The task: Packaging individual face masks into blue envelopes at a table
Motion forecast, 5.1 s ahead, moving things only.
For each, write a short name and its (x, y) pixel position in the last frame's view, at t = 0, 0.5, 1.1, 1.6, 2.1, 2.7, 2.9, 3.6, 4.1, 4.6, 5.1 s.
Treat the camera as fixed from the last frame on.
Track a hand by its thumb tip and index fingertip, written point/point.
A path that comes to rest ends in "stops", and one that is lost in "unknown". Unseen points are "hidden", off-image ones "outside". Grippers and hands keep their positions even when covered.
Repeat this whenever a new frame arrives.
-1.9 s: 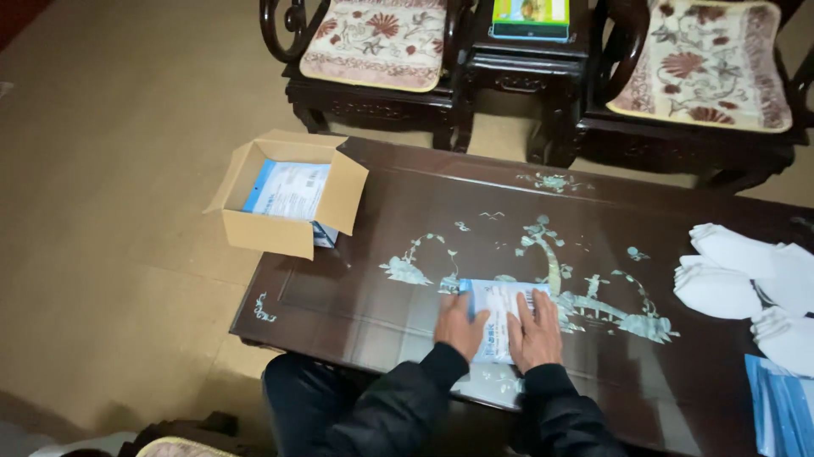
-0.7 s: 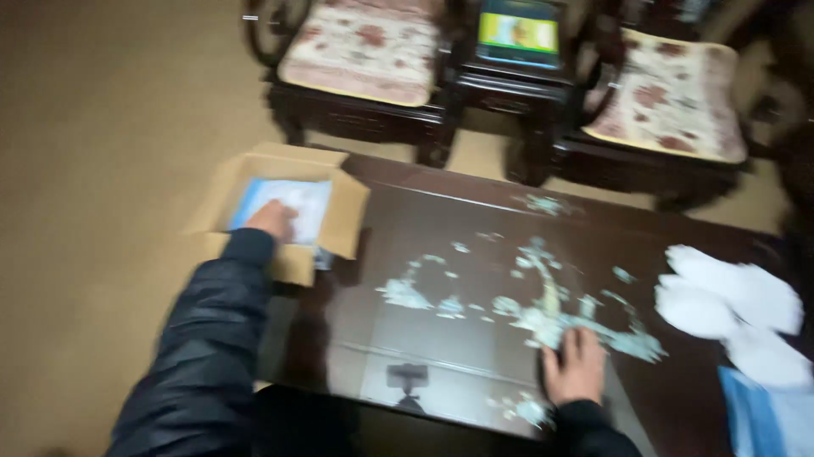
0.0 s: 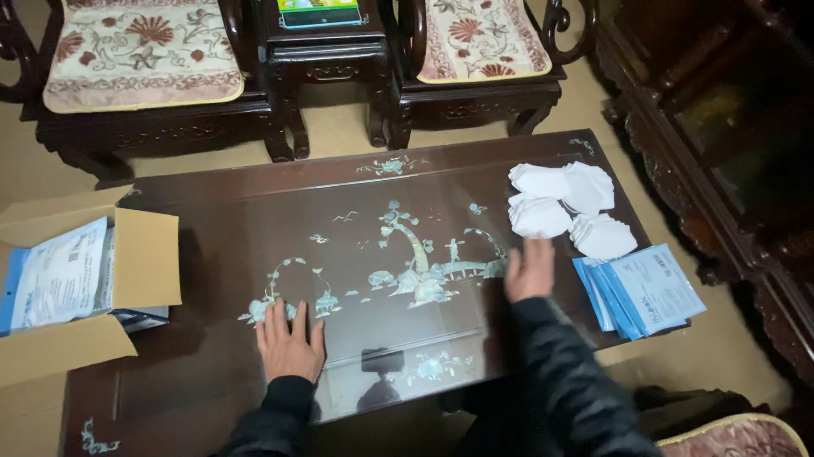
stack of white masks: (538, 216) (527, 216) (503, 243) (441, 277) (234, 320) (207, 332) (207, 333) (199, 336) stops
left hand: (319, 325)/(302, 303) (318, 321)/(301, 303) (320, 320)/(303, 304) (347, 316)/(320, 297) (228, 325)/(218, 327) (210, 338)/(166, 343) (207, 340)/(170, 334) (371, 304)/(364, 301) (357, 257)/(358, 259) unknown
right hand: (513, 252)/(525, 235) (531, 231)/(537, 220) (503, 244)/(530, 215) (446, 274)/(450, 272) (417, 297)/(433, 275) (430, 309)/(448, 281) (430, 308)/(448, 280) (385, 296)/(389, 297) unknown

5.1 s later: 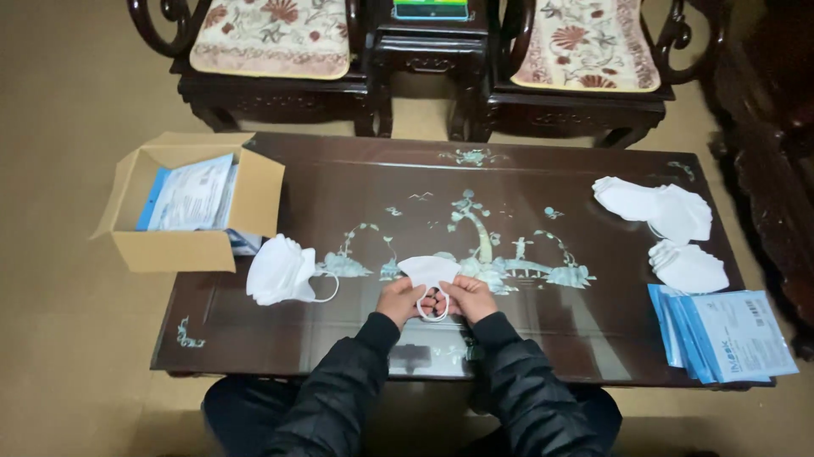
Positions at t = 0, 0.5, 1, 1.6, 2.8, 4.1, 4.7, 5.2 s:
white folded face mask: (429, 272) (419, 291) (421, 289) (422, 289) (445, 296) (443, 282) hidden hidden
blue and white mask envelope: (739, 334) (739, 334) (737, 335) (741, 339) (486, 275) (466, 285) stops
left hand: (427, 288)/(424, 282) (395, 270)/(410, 275) (420, 283)/(414, 278) (422, 286)/(417, 281) (444, 288)/(442, 286) (457, 293)/(448, 292) (453, 293)/(445, 296) (399, 287)/(394, 278)
right hand: (439, 286)/(441, 291) (437, 285)/(444, 276) (687, 326)/(709, 323) (723, 353)/(726, 355) (465, 298)/(469, 296) (460, 290)/(467, 266) (456, 292)/(462, 268) (450, 294)/(466, 269)

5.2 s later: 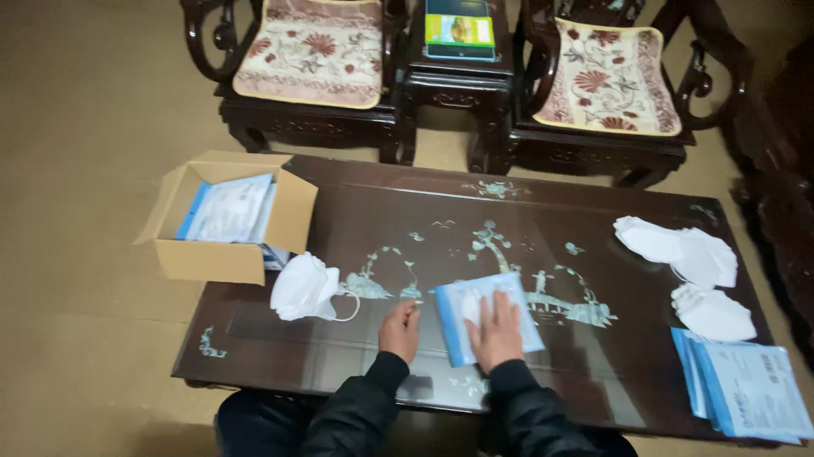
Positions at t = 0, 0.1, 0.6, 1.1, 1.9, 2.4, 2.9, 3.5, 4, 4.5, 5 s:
blue and white mask envelope: (488, 317) (511, 317) (579, 324) (578, 322) (577, 322) (577, 322) (577, 322) (576, 321) (574, 322) (496, 313) (479, 322)
white folded face mask: hidden hidden hidden (301, 283) (446, 292) (449, 291) (452, 327) (439, 315) (439, 316) (451, 324) (445, 329)
left hand: (417, 311)/(412, 301) (419, 312)/(417, 305) (292, 293)/(271, 287) (308, 294)/(311, 289) (444, 310)/(437, 310) (443, 313)/(440, 311) (437, 317)/(438, 309) (439, 308)/(434, 306) (439, 309)/(436, 307) (453, 322)/(447, 322) (447, 300)/(451, 313)
right hand: (467, 321)/(485, 297) (493, 316)/(508, 295) (557, 322)/(573, 310) (550, 322)/(575, 310) (452, 310)/(454, 313) (452, 310)/(453, 315) (465, 312)/(461, 309) (536, 306)/(556, 298) (535, 321)/(543, 323) (479, 324)/(484, 324) (481, 318)/(487, 311)

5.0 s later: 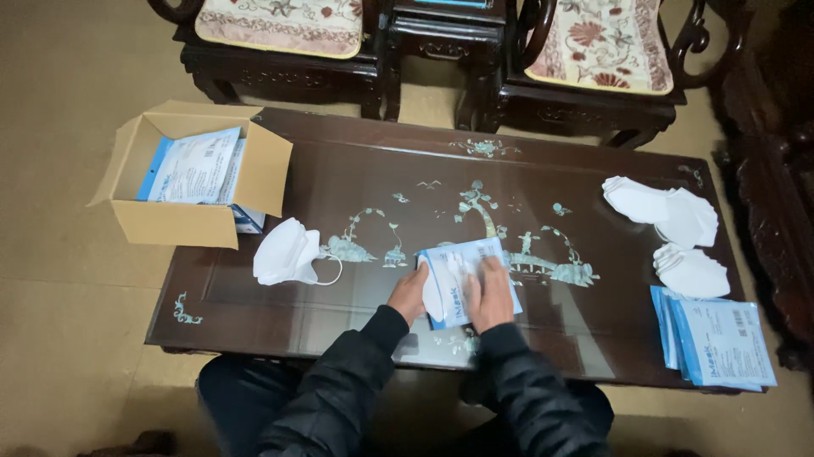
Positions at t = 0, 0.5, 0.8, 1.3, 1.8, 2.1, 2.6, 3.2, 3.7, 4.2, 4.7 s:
blue and white mask envelope: (468, 282) (470, 280) (469, 280) (468, 280) (467, 283) (518, 282) (570, 284) stops
white folded face mask: (434, 289) (447, 268) (446, 269) hidden hidden hidden hidden hidden hidden hidden hidden
white folded face mask: hidden hidden hidden hidden hidden hidden hidden hidden (398, 256) (434, 254) (435, 255)
left hand: (436, 260)/(439, 273) (463, 276)/(448, 282) (455, 279)/(443, 286) (454, 275)/(444, 277) (434, 272)/(424, 278) (404, 276)/(400, 268) (323, 255)/(322, 248) (276, 267)/(254, 249) (376, 260)/(370, 255) (416, 263)/(417, 262) (426, 262)/(422, 260)
right hand: (470, 278)/(476, 271) (465, 282)/(474, 257) (464, 283)/(473, 258) (463, 282)/(471, 259) (451, 284)/(465, 260) (506, 278)/(511, 261) (555, 280)/(559, 263) (547, 275)/(560, 263) (547, 278)/(562, 264) (545, 277)/(572, 261) (441, 270)/(442, 275)

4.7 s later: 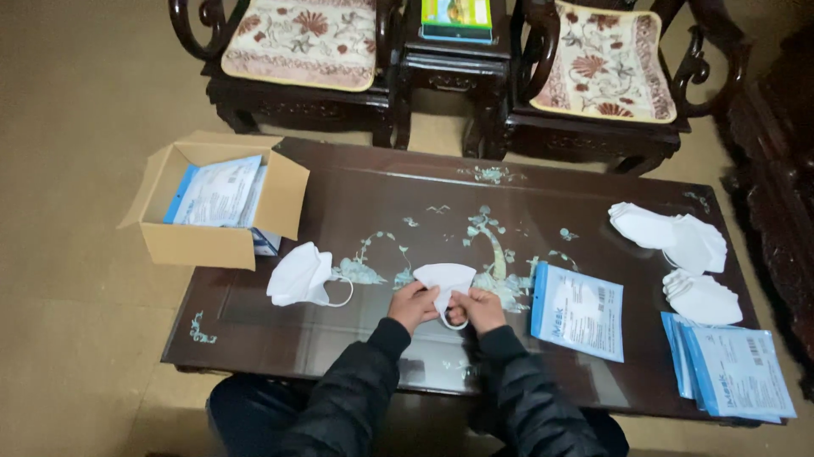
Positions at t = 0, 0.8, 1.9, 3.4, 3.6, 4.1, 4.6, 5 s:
blue and white mask envelope: (577, 311) (577, 311) (578, 312) (476, 307) (476, 305) (476, 307) (476, 309) (571, 309)
white folded face mask: (445, 281) (445, 281) (441, 301) (455, 298) (456, 298) hidden hidden hidden
left hand: (436, 287)/(432, 285) (439, 297)/(439, 295) (439, 292)/(430, 290) (469, 300)/(457, 303) (469, 307)/(455, 310) (460, 300)/(450, 301) (428, 293)/(419, 291) (410, 296)/(409, 291)
right hand: (451, 296)/(452, 300) (453, 300)/(455, 301) (538, 308)/(563, 302) (473, 307)/(483, 284) (471, 308)/(481, 284) (469, 308)/(477, 285) (457, 310)/(473, 286) (551, 305)/(565, 289)

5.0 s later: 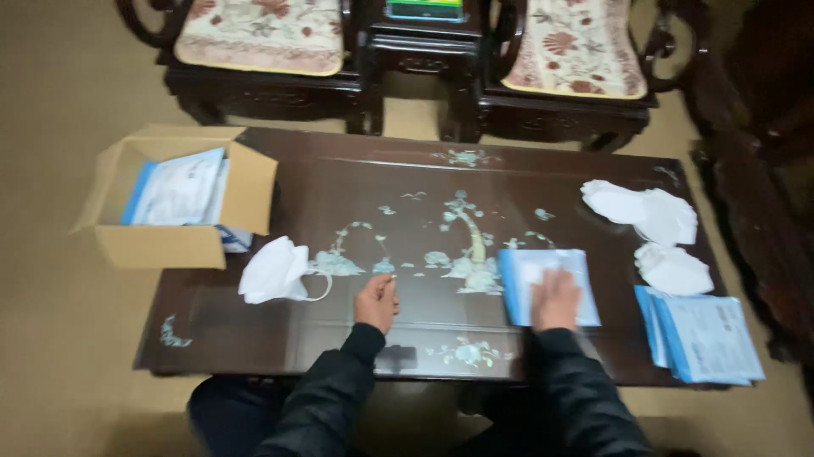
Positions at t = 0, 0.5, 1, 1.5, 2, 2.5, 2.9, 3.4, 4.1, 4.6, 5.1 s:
blue and white mask envelope: (549, 287) (560, 289) (560, 289) (560, 289) (560, 289) (560, 289) (560, 289) (560, 289) (559, 289) (531, 285) (457, 286)
white folded face mask: hidden hidden hidden (262, 265) (425, 269) (425, 266) (425, 268) (429, 295) (421, 285) (434, 297) (418, 291)
left hand: (390, 285)/(389, 279) (311, 282)/(305, 268) (253, 280)/(231, 273) (271, 278)/(256, 275) (413, 278)/(410, 275) (411, 276)/(411, 277) (420, 282)/(419, 281) (415, 290)/(418, 279) (420, 274)/(415, 273) (431, 284)/(428, 283) (415, 277)/(415, 279)
right hand: (531, 283)/(543, 267) (542, 285)/(557, 270) (549, 287)/(559, 272) (544, 284)/(558, 270) (542, 284)/(562, 270) (432, 283)/(433, 282) (433, 285)/(433, 284) (441, 278)/(437, 279) (523, 284)/(540, 275) (506, 294)/(512, 294) (438, 292)/(447, 285)

